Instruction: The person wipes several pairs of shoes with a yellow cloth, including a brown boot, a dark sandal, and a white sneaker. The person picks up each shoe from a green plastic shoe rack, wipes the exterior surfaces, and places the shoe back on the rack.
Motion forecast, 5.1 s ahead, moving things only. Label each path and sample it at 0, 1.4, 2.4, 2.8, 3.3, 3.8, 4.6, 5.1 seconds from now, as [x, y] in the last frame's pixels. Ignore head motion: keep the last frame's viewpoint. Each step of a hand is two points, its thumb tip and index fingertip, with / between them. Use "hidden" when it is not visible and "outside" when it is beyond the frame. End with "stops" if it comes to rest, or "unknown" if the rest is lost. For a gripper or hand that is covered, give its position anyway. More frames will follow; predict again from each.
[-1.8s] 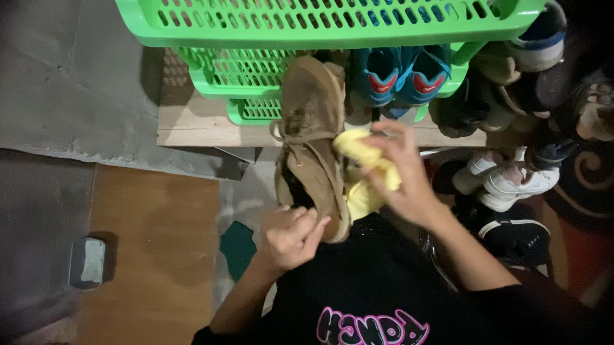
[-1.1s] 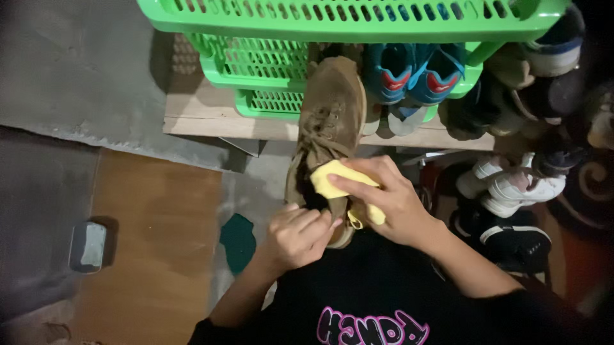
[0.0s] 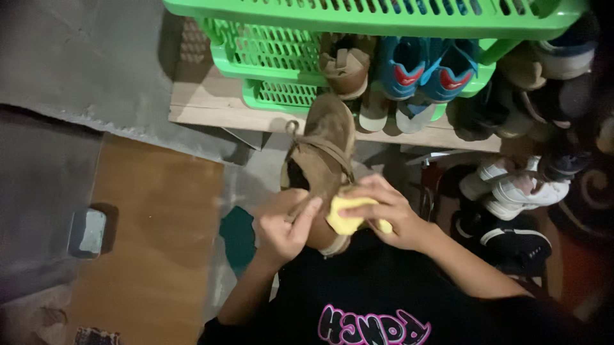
brown lace-up shoe: [321, 171] [338, 180] [288, 107] [271, 50] [288, 52] [289, 66] [293, 65] [297, 68]
yellow cloth: [349, 213] [350, 203] [372, 153] [342, 114] [336, 115] [333, 107] [323, 92] [323, 92]
left hand: [314, 198]/[308, 210] [330, 164]/[331, 169] [309, 150]/[303, 158] [295, 97]/[289, 105] [314, 91]/[304, 91] [297, 126]/[289, 90] [292, 110]/[294, 86] [294, 109]/[299, 86]
right hand: [356, 218]/[340, 213] [376, 211]/[343, 199] [382, 162]/[363, 144] [350, 131]/[334, 102] [338, 135]/[332, 102] [333, 126]/[335, 88] [323, 115]/[329, 62] [321, 112]/[329, 61]

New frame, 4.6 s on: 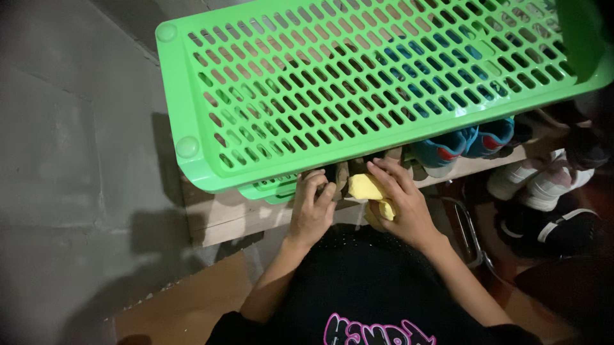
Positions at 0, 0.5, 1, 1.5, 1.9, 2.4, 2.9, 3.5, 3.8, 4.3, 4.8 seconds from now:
brown lace-up shoe: [331, 174] [333, 173] [340, 175] [334, 174] [343, 177] stops
yellow cloth: [369, 190] [369, 189] [377, 190] [377, 190] [388, 196] [457, 215] [603, 231] outside outside outside outside
white sneaker with blue and red stripes: [572, 48] [572, 48] [572, 48] [572, 48] [572, 48] [572, 48] [572, 48] [572, 48] [572, 48] [572, 48] [562, 39]
left hand: [333, 201]/[333, 186] [333, 198]/[336, 182] [343, 202]/[341, 181] [339, 199]/[329, 175] [347, 205]/[335, 185] [410, 233]/[427, 210] [538, 239]/[563, 207] [584, 227]/[598, 195] [597, 201]/outside [601, 118]/outside [577, 104]/[575, 66]
right hand: [373, 207]/[368, 165] [370, 205]/[368, 164] [381, 202]/[377, 165] [380, 201]/[379, 173] [391, 209]/[389, 179] [451, 226]/[466, 197] [590, 239]/outside outside outside outside outside

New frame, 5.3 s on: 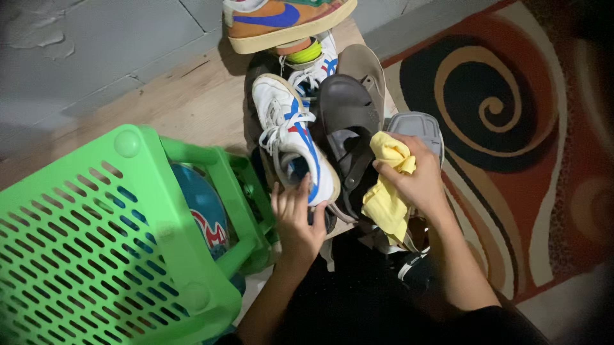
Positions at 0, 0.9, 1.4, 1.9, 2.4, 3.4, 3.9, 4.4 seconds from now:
yellow cloth: [389, 182] [399, 189] [431, 276] outside outside outside outside outside
dark strapped sandal: [351, 142] [361, 138] [370, 175] [368, 223] [336, 267] outside outside outside
white sneaker with blue and red stripes: [295, 139] [291, 138] [271, 322] stops
left hand: [324, 200]/[304, 172] [328, 205]/[310, 175] [378, 253]/[338, 188] [374, 292]/[341, 239] outside/[300, 325] outside outside outside
right hand: [378, 166]/[386, 135] [405, 164]/[405, 137] [418, 244]/[421, 235] [408, 336]/[407, 304] [392, 323]/[389, 297] outside outside outside

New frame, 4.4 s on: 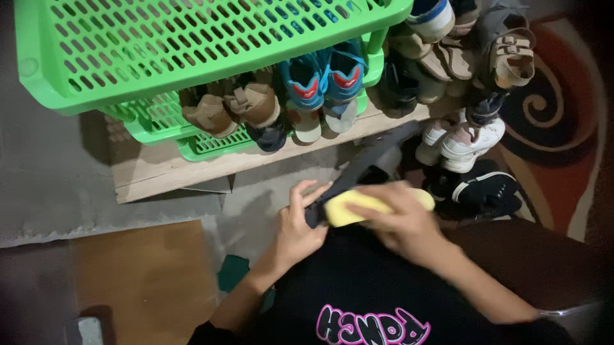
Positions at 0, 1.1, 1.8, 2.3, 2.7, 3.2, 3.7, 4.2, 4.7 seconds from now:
yellow cloth: [353, 206] [373, 194] [397, 176] [402, 168] [398, 169] [418, 165] [358, 198] [359, 185] [360, 194]
dark strapped sandal: [366, 172] [353, 194] [351, 192] [347, 192] [344, 193] [347, 190] [331, 198] [322, 195] [323, 204]
left hand: [329, 216]/[313, 181] [321, 230]/[316, 202] [313, 231]/[307, 208] [302, 228]/[298, 204] [305, 224]/[299, 205] [312, 219]/[303, 191] [333, 197]/[330, 176] [327, 193]/[317, 176] [326, 202]/[318, 182]
right hand: [366, 224]/[348, 205] [393, 207]/[368, 186] [407, 182]/[387, 166] [404, 173]/[391, 158] [402, 176]/[388, 164] [410, 172]/[417, 140] [368, 204]/[349, 186] [370, 193]/[352, 175] [380, 198]/[363, 179]

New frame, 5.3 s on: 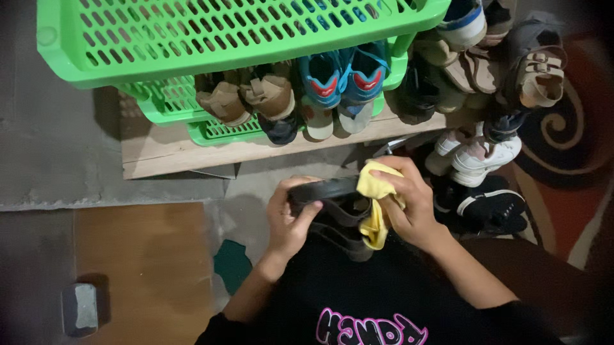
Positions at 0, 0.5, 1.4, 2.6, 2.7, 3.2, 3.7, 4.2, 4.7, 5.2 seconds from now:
yellow cloth: [377, 192] [374, 196] [390, 188] [365, 203] [381, 195] [384, 197] [378, 202] [411, 202] [368, 212] [375, 200]
dark strapped sandal: [334, 203] [331, 205] [340, 192] [333, 205] [341, 205] [344, 203] [341, 208] [340, 206] [342, 205] [329, 209]
left hand: [322, 202]/[312, 187] [312, 200]/[301, 185] [312, 205]/[308, 168] [316, 212]/[320, 191] [308, 211]/[308, 187] [309, 210]/[308, 189] [307, 213]/[308, 192] [288, 209]/[294, 187] [355, 227]/[345, 183] [337, 211]/[330, 189]
right hand: [380, 196]/[376, 178] [379, 201]/[372, 181] [386, 198]/[378, 169] [369, 212]/[354, 200] [389, 204]/[373, 190] [386, 209]/[371, 189] [382, 210]/[369, 193] [417, 205]/[404, 184] [378, 217]/[359, 199] [372, 223]/[368, 184]

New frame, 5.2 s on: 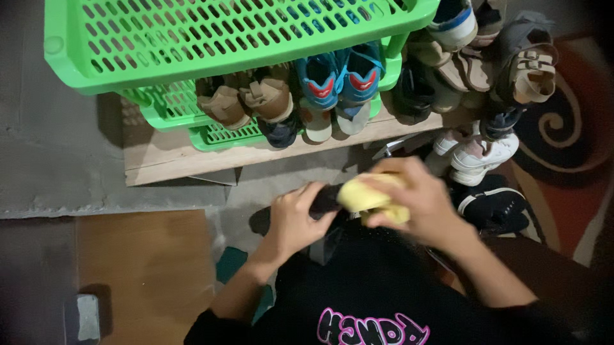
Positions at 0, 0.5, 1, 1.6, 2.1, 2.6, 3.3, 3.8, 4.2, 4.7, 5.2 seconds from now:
yellow cloth: [370, 196] [382, 196] [386, 196] [367, 197] [376, 197] [374, 200] [375, 167] [362, 199] [355, 195] [401, 196] [395, 188]
dark strapped sandal: [326, 206] [329, 205] [331, 199] [328, 203] [325, 202] [322, 204] [339, 184] [346, 170] [353, 150] [360, 145] [338, 170]
left hand: [334, 209]/[327, 187] [330, 208]/[323, 187] [333, 204]/[320, 183] [331, 206]/[324, 182] [327, 205]/[319, 180] [325, 209]/[317, 181] [326, 201]/[315, 174] [313, 203]/[302, 180] [315, 193]/[301, 170] [330, 201]/[312, 179] [338, 204]/[324, 166]
right hand: [369, 218]/[363, 179] [384, 205]/[372, 183] [391, 191]/[395, 168] [375, 200]/[361, 184] [382, 200]/[368, 178] [366, 208]/[359, 173] [367, 189]/[360, 150] [372, 213]/[353, 202] [366, 207]/[344, 192] [374, 203]/[406, 156] [381, 189]/[386, 154]

